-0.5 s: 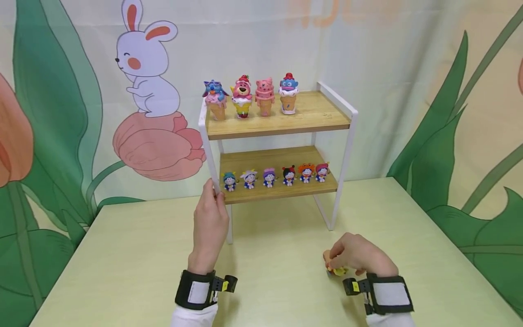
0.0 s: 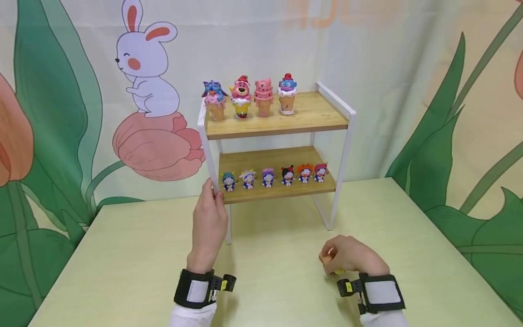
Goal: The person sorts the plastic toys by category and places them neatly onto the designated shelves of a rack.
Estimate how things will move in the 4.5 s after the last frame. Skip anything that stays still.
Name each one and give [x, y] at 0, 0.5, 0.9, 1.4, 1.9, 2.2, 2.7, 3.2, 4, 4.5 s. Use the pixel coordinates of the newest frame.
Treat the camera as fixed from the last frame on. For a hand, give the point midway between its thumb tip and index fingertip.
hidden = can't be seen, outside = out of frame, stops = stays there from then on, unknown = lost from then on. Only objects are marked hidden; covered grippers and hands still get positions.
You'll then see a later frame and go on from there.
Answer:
yellow and red bear ice cream cone toy: [329, 263] [328, 258] [329, 252] [329, 244] [330, 236] [327, 234] [327, 228] [327, 224] [325, 219] [321, 216]
right hand: [311, 253] [311, 255] [311, 248] [309, 239] [309, 230] [310, 228] [310, 222] [308, 219] [309, 210] [306, 204]

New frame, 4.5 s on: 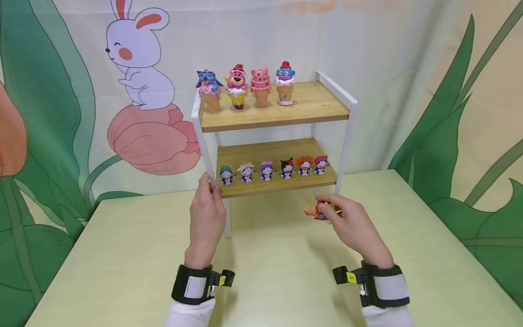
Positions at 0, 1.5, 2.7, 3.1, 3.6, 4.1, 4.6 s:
yellow and red bear ice cream cone toy: [321, 211] [344, 167] [326, 93] [319, 88] [316, 89] [310, 87] [310, 88]
right hand: [306, 198] [327, 159] [310, 90] [301, 84] [297, 84] [290, 80] [291, 78]

